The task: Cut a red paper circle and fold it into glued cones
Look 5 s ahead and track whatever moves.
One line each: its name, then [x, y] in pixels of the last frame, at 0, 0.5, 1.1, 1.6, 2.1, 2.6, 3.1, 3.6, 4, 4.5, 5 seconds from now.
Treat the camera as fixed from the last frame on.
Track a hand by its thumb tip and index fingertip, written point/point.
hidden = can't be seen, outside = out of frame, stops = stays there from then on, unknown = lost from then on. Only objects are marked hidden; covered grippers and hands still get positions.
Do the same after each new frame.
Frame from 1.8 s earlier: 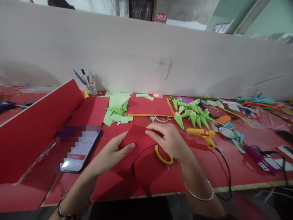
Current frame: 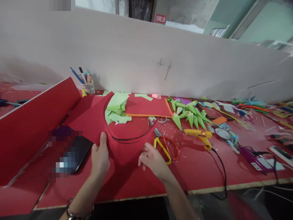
red paper offcut with curved cutout: [115, 136] [111, 134] [128, 148] [126, 148] [126, 142] [119, 148] [117, 142] stops
right hand: [140, 154]/[139, 149] [144, 144]/[145, 151] [148, 150]/[136, 142] [150, 151]/[142, 140] [154, 142]/[152, 143] [148, 167]/[139, 166] [146, 162]/[145, 165] [147, 160]/[146, 164] [147, 157]/[145, 162] [148, 155]/[148, 161] [148, 155]/[148, 161]

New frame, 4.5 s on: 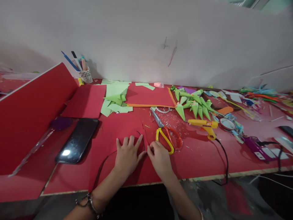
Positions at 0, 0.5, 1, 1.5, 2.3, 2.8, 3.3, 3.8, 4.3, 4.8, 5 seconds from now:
red paper offcut with curved cutout: [117, 134] [117, 135] [117, 133] [117, 133] [119, 137] [119, 137] [119, 137] [124, 134] [127, 128] stops
right hand: [149, 145]/[150, 151] [150, 146]/[150, 151] [149, 149]/[149, 147] [154, 153]/[149, 151] [150, 150]/[147, 152] [151, 151]/[147, 152] [148, 151]/[145, 146] [149, 143]/[145, 138] [122, 160]/[116, 144] [118, 155]/[117, 150] [116, 152]/[117, 150]

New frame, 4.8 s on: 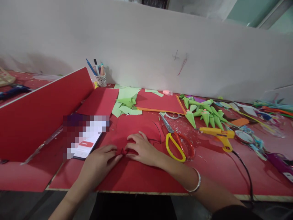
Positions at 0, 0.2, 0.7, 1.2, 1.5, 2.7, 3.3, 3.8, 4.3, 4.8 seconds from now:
red paper offcut with curved cutout: [136, 128] [135, 127] [134, 127] [135, 127] [135, 127] [135, 135] [140, 130] [139, 130] [154, 132] [147, 121]
left hand: [119, 154]/[120, 155] [119, 151]/[116, 157] [116, 149]/[112, 156] [115, 148]/[110, 148] [117, 147]/[113, 144] [113, 153]/[115, 143] [124, 145]/[121, 133] [119, 134]/[107, 115] [144, 129]/[144, 109] [129, 119]/[127, 112]
right hand: [126, 155]/[126, 150] [125, 152]/[125, 150] [120, 151]/[126, 151] [121, 151]/[126, 151] [123, 151]/[126, 151] [137, 156]/[130, 155] [160, 140]/[157, 122] [159, 139]/[158, 119] [159, 140]/[155, 126] [171, 130]/[166, 123]

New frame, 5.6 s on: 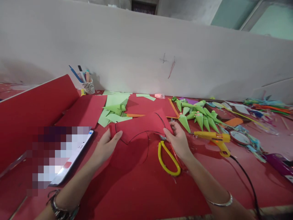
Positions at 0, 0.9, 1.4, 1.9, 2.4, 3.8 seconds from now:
red paper offcut with curved cutout: [140, 125] [140, 136] [142, 143] [145, 165] [142, 149] [140, 144]
left hand: [122, 131]/[122, 129] [135, 145]/[135, 149] [138, 142]/[132, 151] [140, 152]/[141, 152] [137, 143]/[131, 151] [135, 141]/[129, 165]
right hand: [164, 129]/[166, 127] [143, 158]/[138, 153] [147, 153]/[137, 149] [145, 148]/[143, 152] [153, 140]/[146, 138] [151, 140]/[153, 153]

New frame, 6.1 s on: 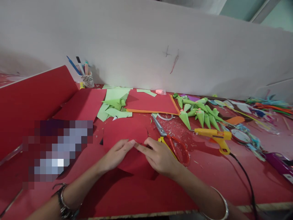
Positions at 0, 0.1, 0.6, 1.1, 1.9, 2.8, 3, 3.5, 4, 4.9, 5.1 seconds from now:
red paper offcut with curved cutout: [140, 158] [140, 159] [142, 169] [140, 165] [139, 166] [137, 159] [139, 159] [140, 152] [142, 154] [142, 149] [140, 146]
right hand: [146, 149]/[132, 143] [147, 151]/[132, 146] [142, 152]/[149, 164] [141, 150]/[154, 159] [147, 165]/[137, 162] [139, 157]/[149, 160] [139, 155]/[147, 153] [146, 143]/[147, 155] [146, 142]/[153, 154] [140, 151]/[150, 164] [138, 151]/[147, 168]

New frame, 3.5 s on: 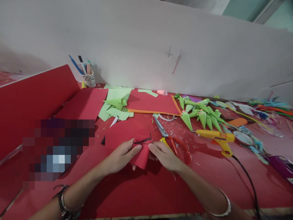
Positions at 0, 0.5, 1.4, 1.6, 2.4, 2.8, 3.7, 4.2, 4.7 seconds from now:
red paper offcut with curved cutout: [141, 153] [143, 155] [144, 150] [142, 147] [142, 142] [107, 98] [112, 100] stops
red paper circle: [127, 134] [127, 134] [127, 134] [127, 134] [127, 134] [127, 134] [127, 134] [127, 134] [128, 155]
left hand: [144, 146]/[143, 155] [145, 147]/[142, 158] [141, 145]/[138, 156] [140, 143]/[135, 154] [137, 144]/[129, 152] [108, 101]/[106, 99] unknown
right hand: [148, 144]/[148, 156] [147, 143]/[155, 156] [141, 151]/[151, 165] [140, 152]/[148, 169] [140, 158]/[148, 171] [141, 158]/[153, 162] [139, 163]/[147, 170] [138, 162]/[138, 162] [131, 181]/[129, 147]

